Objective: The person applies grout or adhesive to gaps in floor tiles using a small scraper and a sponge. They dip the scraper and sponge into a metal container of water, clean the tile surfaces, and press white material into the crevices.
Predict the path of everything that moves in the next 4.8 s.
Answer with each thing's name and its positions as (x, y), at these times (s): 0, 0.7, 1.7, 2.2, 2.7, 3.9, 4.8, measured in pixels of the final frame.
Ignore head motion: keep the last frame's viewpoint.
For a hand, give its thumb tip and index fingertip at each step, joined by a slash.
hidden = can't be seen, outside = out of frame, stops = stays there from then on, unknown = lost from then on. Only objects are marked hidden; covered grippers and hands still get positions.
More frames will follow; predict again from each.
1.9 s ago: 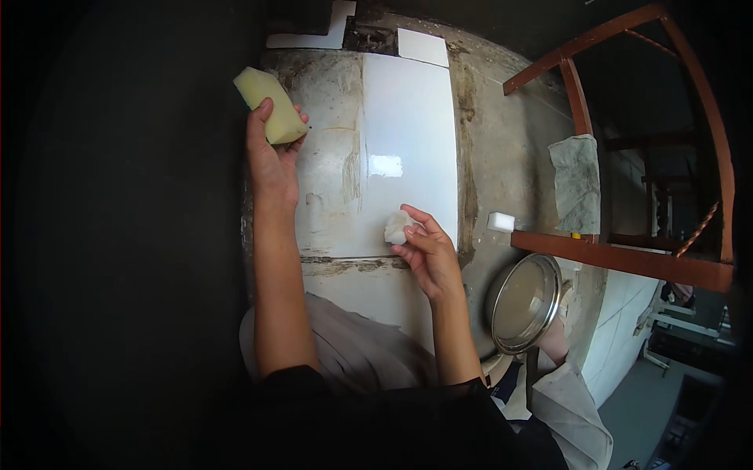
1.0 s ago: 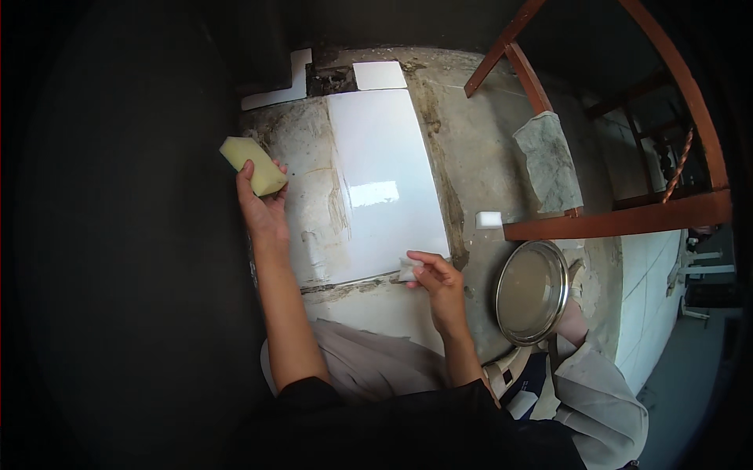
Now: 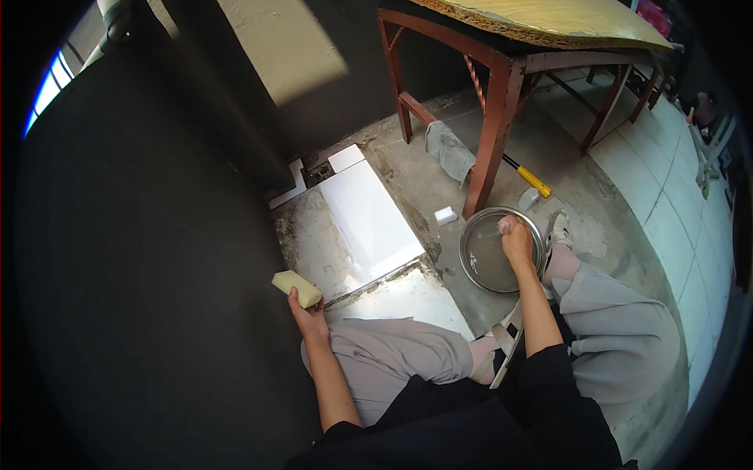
small worn white sponge piece: (504, 226) (514, 241) (509, 231) (495, 246) (497, 241) (498, 222) (543, 184)
right hand: (503, 228)/(502, 224) (512, 245)/(512, 237) (508, 236)/(507, 232) (502, 251)/(493, 247) (499, 247)/(494, 242) (502, 227)/(499, 225) (543, 188)/(543, 181)

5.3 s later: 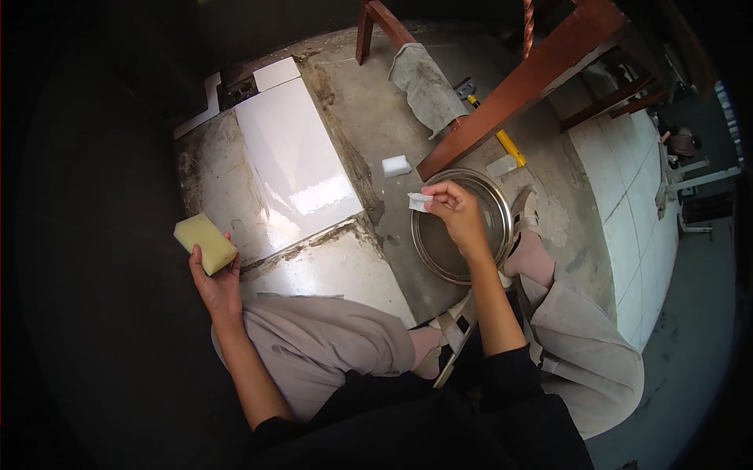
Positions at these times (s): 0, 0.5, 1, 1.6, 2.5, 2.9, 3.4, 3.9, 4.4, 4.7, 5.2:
small worn white sponge piece: (419, 202) (395, 165) (477, 185) hidden hidden hidden hidden hidden hidden hidden hidden
long white sponge block: (501, 167) (501, 167) (501, 167) (501, 167) (517, 173) (480, 217) (455, 223) (451, 224) (454, 231) (459, 226) (457, 225)
right hand: (428, 202)/(427, 191) (404, 162)/(404, 155) (483, 191)/(487, 182) (465, 163)/(465, 157) (520, 176)/(529, 173) (496, 212)/(477, 208) (451, 232)/(464, 208) (455, 241)/(454, 210) (453, 241)/(457, 213) (458, 237)/(465, 214) (454, 229)/(461, 212)

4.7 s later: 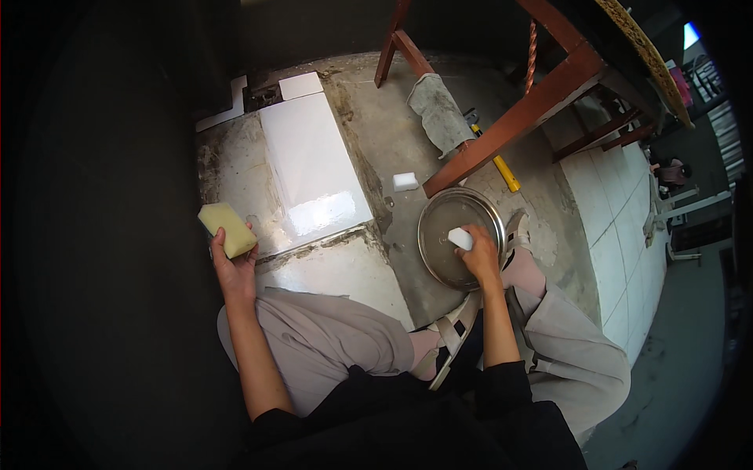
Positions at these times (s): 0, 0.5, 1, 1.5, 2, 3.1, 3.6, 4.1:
yellow sponge with green scouring pad: (227, 229) (230, 227) (229, 227) (233, 167) (235, 158) (245, 155) stops
long white sponge block: (460, 239) (458, 238) (459, 238) (435, 199) (339, 141) (324, 100) (326, 98) (314, 101)
left hand: (219, 230)/(230, 223) (221, 229)/(231, 221) (220, 229)/(231, 221) (226, 165)/(238, 164) (233, 153)/(240, 155) (237, 151)/(251, 153) stops
right hand: (459, 250)/(465, 229) (455, 243)/(461, 228) (461, 239)/(464, 226) (448, 201)/(431, 186) (347, 129)/(336, 135) (324, 101)/(328, 94) (324, 98)/(326, 94) (316, 101)/(318, 96)

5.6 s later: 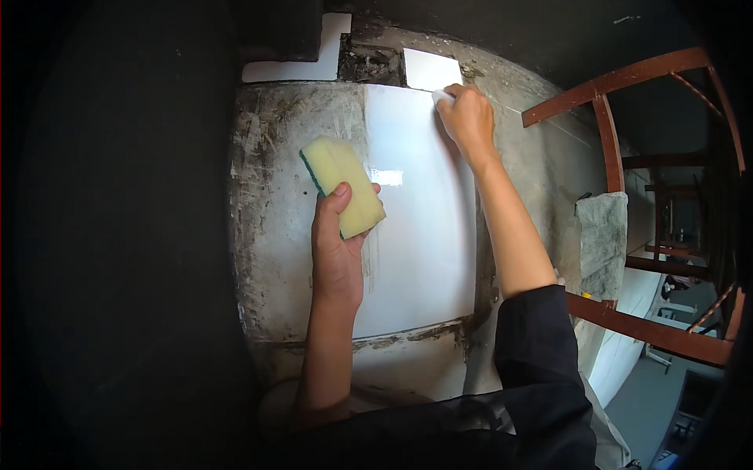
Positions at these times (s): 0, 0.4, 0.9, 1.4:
long white sponge block: (442, 98) (414, 93) (429, 94) (456, 101)
right hand: (443, 101)/(445, 91) (421, 98)/(425, 88) (430, 101)/(433, 90) (455, 104)/(456, 95)

